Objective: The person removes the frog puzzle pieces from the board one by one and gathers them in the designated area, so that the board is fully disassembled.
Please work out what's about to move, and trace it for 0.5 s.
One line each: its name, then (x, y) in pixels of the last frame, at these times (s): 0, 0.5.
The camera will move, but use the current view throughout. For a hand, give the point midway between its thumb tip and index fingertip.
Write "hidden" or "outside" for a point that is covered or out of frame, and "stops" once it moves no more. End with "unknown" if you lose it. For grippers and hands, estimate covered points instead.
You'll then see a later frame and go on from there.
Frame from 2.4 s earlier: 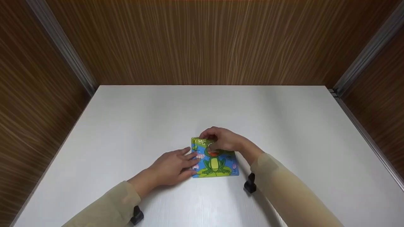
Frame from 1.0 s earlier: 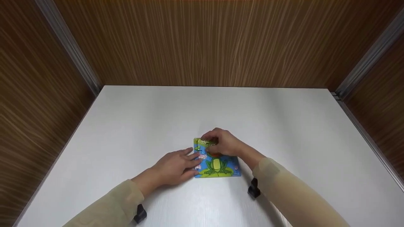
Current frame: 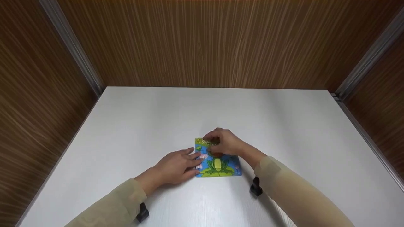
right hand: (209, 143) (214, 134)

